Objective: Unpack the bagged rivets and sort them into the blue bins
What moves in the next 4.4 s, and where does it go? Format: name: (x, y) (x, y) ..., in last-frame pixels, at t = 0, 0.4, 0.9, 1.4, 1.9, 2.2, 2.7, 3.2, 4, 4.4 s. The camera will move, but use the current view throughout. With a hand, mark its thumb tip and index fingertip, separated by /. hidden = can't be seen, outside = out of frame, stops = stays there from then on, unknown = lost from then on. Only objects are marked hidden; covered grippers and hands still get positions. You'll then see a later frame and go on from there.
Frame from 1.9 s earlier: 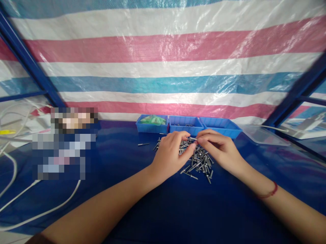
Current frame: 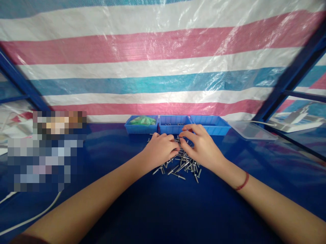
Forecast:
left hand: (177, 151)/(176, 152) (178, 149)/(176, 149) (175, 137)/(177, 138) (175, 136)/(176, 136) (173, 135)/(176, 134) (175, 140)/(176, 135) (168, 143)/(174, 143) (175, 152)/(176, 153) (175, 143)/(175, 144) (176, 144)/(173, 149)
right hand: (183, 139)/(178, 138) (181, 141)/(177, 139) (177, 138)/(176, 136) (177, 136)/(176, 135) (177, 136)/(176, 139) (179, 135)/(179, 133) (177, 120)/(172, 118) (185, 137)/(180, 138) (177, 140)/(175, 142) (175, 144)/(169, 142)

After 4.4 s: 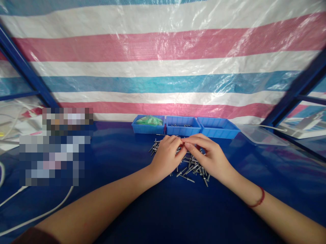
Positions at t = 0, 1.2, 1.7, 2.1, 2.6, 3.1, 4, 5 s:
left hand: (186, 146)/(183, 151) (187, 154)/(185, 150) (187, 157)/(184, 158) (187, 153)/(187, 152) (185, 154)/(182, 151) (189, 153)/(187, 151) (191, 143)/(192, 142) (187, 143)/(189, 141)
right hand: (187, 146)/(180, 143) (188, 118)/(186, 119) (194, 139)/(192, 139) (196, 142)/(192, 142) (196, 142)/(193, 143) (195, 143)/(192, 144) (191, 146)/(186, 148) (199, 138)/(202, 145)

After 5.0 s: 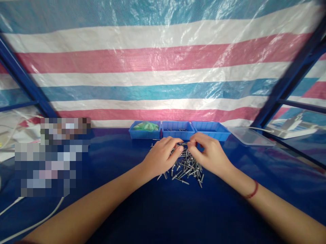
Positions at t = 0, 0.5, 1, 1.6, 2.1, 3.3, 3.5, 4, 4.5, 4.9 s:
silver blind rivet: hidden hidden hidden hidden hidden (174, 150) (173, 151) (172, 149) (178, 134) hidden
left hand: (180, 147)/(182, 144) (161, 149)/(163, 150) (167, 162)/(173, 158) (168, 159)/(168, 161) (168, 156)/(168, 158) (174, 155)/(174, 156) (173, 154)/(172, 156) (169, 151)/(168, 152) (160, 144)/(161, 142) (134, 155)/(138, 151)
right hand: (191, 142)/(193, 148) (180, 127)/(181, 128) (180, 149)/(178, 150) (181, 150)/(177, 151) (181, 151)/(176, 152) (175, 152)/(175, 153) (175, 152)/(173, 152) (177, 150)/(176, 149) (182, 134)/(182, 139) (178, 124)/(179, 123)

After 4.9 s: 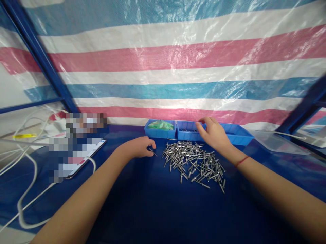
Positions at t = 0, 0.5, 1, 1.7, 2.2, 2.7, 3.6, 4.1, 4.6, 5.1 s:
left hand: (151, 153)/(154, 149) (173, 150)/(174, 150) (188, 160)/(189, 158) (187, 156)/(184, 157) (192, 153)/(192, 150) (190, 151)/(191, 152) (187, 152)/(192, 150) (192, 161)/(190, 163) (191, 157)/(189, 157) (194, 155)/(195, 154)
right hand: (197, 124)/(198, 123) (201, 148)/(199, 147) (201, 151)/(198, 150) (200, 152)/(197, 151) (196, 154)/(193, 156) (197, 153)/(194, 154) (198, 122)/(198, 124) (202, 142)/(200, 138) (200, 154)/(197, 157) (198, 158)/(193, 161)

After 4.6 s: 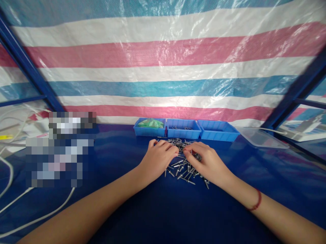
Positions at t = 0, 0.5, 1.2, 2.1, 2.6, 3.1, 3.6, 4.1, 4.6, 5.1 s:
left hand: (177, 155)/(177, 155) (179, 154)/(181, 152) (177, 151)/(179, 152) (179, 162)/(184, 162) (182, 161)/(181, 160) (174, 160)/(175, 162) (174, 151)/(176, 153) (184, 157)/(186, 157) (183, 154)/(186, 154) (179, 152)/(181, 152)
right hand: (186, 152)/(183, 155) (183, 156)/(178, 159) (187, 154)/(185, 154) (187, 120)/(189, 120) (192, 146)/(190, 145) (190, 151)/(188, 152) (187, 155)/(185, 155) (183, 157)/(184, 163) (185, 155)/(183, 166) (188, 154)/(187, 152)

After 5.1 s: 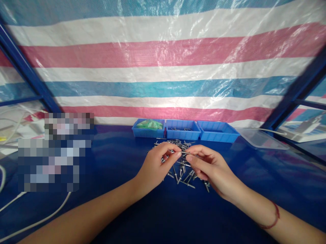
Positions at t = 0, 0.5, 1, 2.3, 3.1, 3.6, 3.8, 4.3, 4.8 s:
silver blind rivet: hidden hidden hidden hidden (182, 154) (182, 153) (183, 155) (187, 125) hidden
left hand: (179, 154)/(180, 154) (179, 155)/(183, 158) (183, 166)/(188, 164) (179, 156)/(178, 157) (180, 155)/(181, 156) (178, 154)/(179, 153) (178, 156)/(182, 157) (182, 161)/(188, 150) (183, 170)/(187, 163)
right hand: (187, 156)/(187, 154) (186, 157)/(187, 157) (186, 123)/(184, 120) (188, 153)/(184, 152) (181, 159)/(178, 163) (185, 157)/(186, 155) (184, 158)/(184, 156) (189, 124)/(189, 128) (191, 133)/(189, 135)

